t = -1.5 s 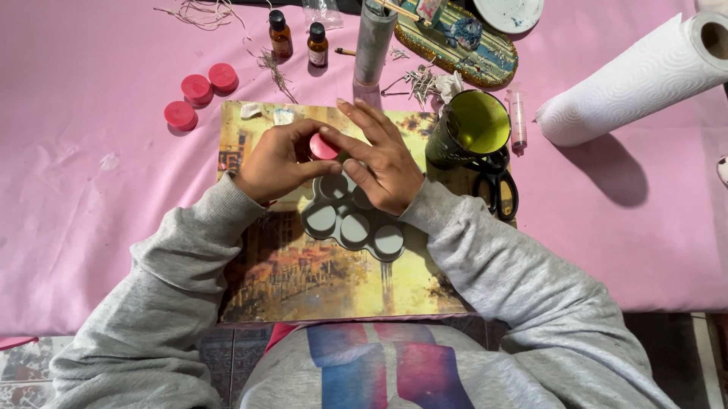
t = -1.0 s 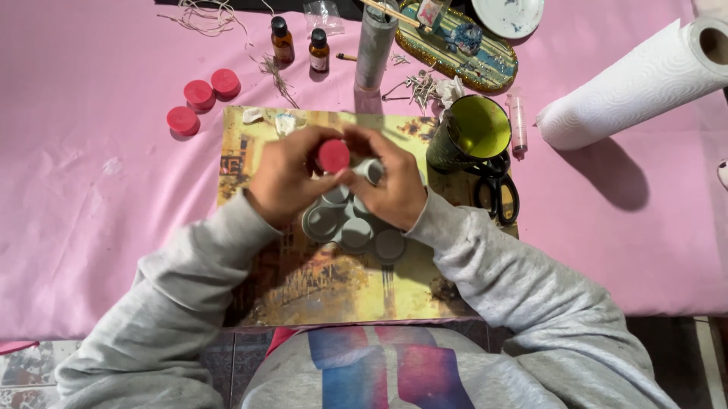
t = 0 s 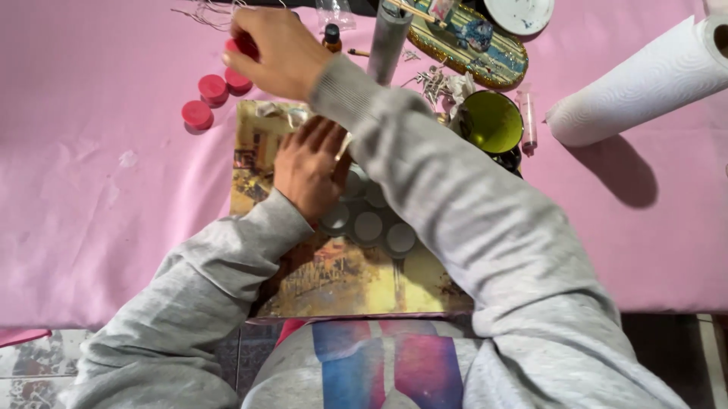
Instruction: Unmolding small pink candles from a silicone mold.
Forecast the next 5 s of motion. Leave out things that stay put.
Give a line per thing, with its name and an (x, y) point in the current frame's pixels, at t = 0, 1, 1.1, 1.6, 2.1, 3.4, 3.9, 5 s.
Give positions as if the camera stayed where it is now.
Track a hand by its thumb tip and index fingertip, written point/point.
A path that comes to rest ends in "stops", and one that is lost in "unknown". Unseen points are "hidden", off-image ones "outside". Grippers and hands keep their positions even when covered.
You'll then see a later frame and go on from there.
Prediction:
small pink candle: hidden hidden hidden hidden hidden (370, 143) (384, 148) (279, 91)
left hand: (348, 151)/(344, 117) (343, 156)/(346, 133) (345, 155)/(353, 134) (361, 175)/(354, 154) (371, 182)/(362, 159) (372, 170)/(368, 123) (366, 175)/(361, 121) (290, 87)/(272, 85)
right hand: (229, 56)/(241, 45) (353, 124)/(348, 110) (371, 141)/(367, 118) (367, 180)/(368, 153) (375, 179)/(377, 158) (374, 139)/(378, 142) (368, 161)/(385, 128) (371, 175)/(385, 144)

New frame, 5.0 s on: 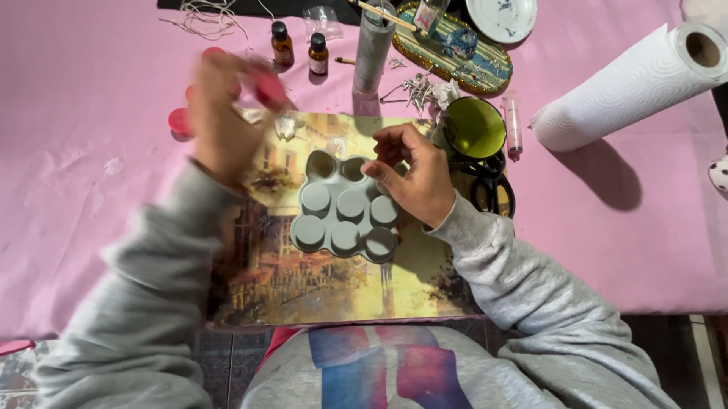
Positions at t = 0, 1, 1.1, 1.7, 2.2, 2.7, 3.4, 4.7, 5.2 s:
small pink candle: (267, 87) (195, 63) (187, 60) stops
left hand: (279, 85)/(262, 82) (236, 78)/(225, 57) (327, 142)/(323, 120) (397, 228)/(384, 135) (340, 182)/(293, 132) (350, 166)/(325, 149) (351, 183)/(340, 165) (350, 185)/(336, 174) (352, 183)/(334, 176)
right hand: (360, 171)/(374, 140) (402, 204)/(418, 203) (394, 205)/(412, 197) (378, 208)/(381, 179) (368, 194)/(369, 165) (355, 187)/(359, 157) (348, 181)/(363, 161) (375, 180)/(365, 173) (369, 179)/(368, 176)

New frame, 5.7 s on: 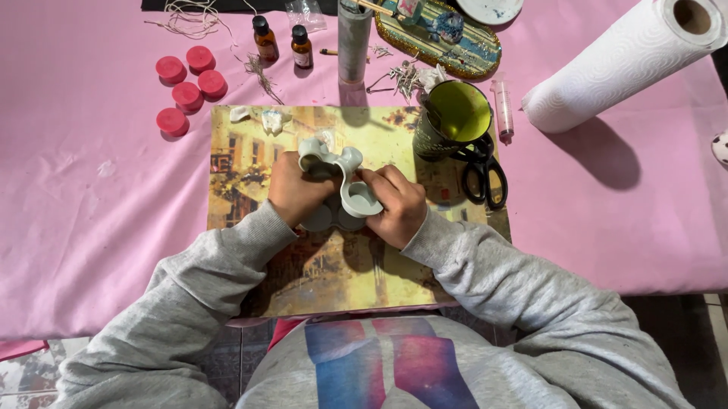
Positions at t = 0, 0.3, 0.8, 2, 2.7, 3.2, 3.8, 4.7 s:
small pink candle: hidden (357, 168) hidden (263, 160) (140, 88) (148, 88) stops
left hand: (340, 179)/(323, 173) (348, 174)/(339, 156) (317, 197)/(332, 173) (287, 172)/(274, 142) (157, 99)/(129, 69) (325, 220)/(296, 207) (331, 204)/(322, 191) (324, 207)/(325, 188)
right hand: (358, 182)/(360, 174) (357, 190)/(351, 181) (367, 186)/(361, 181) (363, 172)/(373, 173) (371, 173)/(374, 163) (369, 166)/(380, 153) (367, 176)/(402, 136) (324, 179)/(319, 170)

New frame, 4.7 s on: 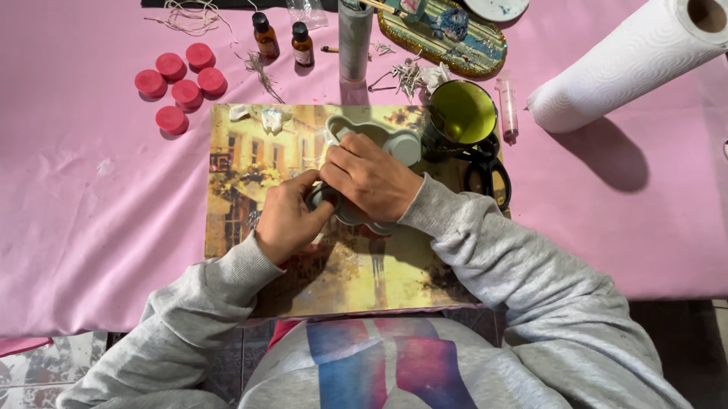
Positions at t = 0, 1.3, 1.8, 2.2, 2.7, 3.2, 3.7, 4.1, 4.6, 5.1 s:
small pink candle: hidden (288, 207) (253, 180) (113, 105) (154, 112) stops
left hand: (330, 205)/(330, 186) (312, 209)/(301, 199) (278, 193)/(270, 164) (144, 100)/(100, 81) (106, 84)/(79, 75) (302, 201)/(294, 193) (323, 209)/(315, 192) (341, 211)/(333, 197) (343, 217)/(341, 196) (344, 214)/(341, 192)
right hand: (330, 177)/(325, 168) (343, 187)/(330, 166) (332, 181)/(319, 162) (334, 182)/(320, 163) (330, 155)/(319, 161) (302, 162)/(316, 169) (310, 158)/(317, 161) (312, 157)/(312, 157) (320, 150)/(318, 155) (312, 157)/(315, 159)

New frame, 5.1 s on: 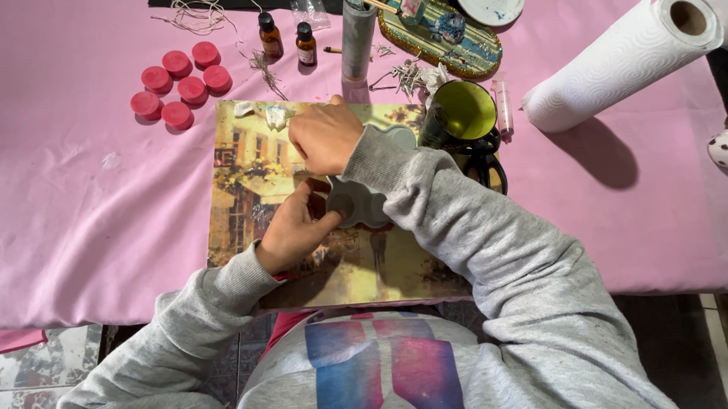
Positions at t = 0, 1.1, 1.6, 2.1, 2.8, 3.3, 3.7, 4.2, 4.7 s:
left hand: (338, 213)/(335, 191) (371, 196)/(362, 179) (364, 202)/(354, 179) (352, 205)/(355, 188) (341, 213)/(349, 176) (345, 209)/(351, 181) (347, 201)/(354, 180) (352, 196)/(353, 178) (337, 157)/(331, 158)
right hand: (306, 156)/(309, 158) (398, 184)/(414, 173) (358, 208)/(364, 184) (356, 199)/(364, 185) (381, 205)/(382, 196) (365, 194)/(375, 195) (349, 190)/(376, 190) (356, 181)/(366, 170) (374, 196)/(381, 197)

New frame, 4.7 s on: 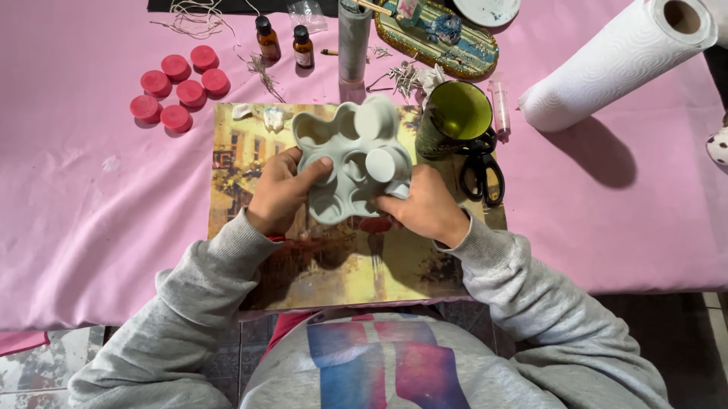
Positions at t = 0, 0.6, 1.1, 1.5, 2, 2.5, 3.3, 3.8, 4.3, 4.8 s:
left hand: (334, 157)/(328, 159) (343, 178)/(340, 165) (344, 182)/(340, 168) (344, 177)/(333, 175) (347, 178)/(340, 172) (336, 164)/(341, 144) (327, 150)/(327, 145) (308, 177)/(318, 165) (321, 195)/(326, 182) (315, 145)/(309, 140)
right hand: (370, 196)/(378, 197) (368, 206)/(377, 233) (372, 199)/(381, 227) (380, 195)/(389, 215) (384, 196)/(400, 222) (387, 196)/(405, 226) (385, 201)/(414, 225) (404, 195)/(426, 224) (400, 190)/(417, 216) (376, 177)/(376, 175)

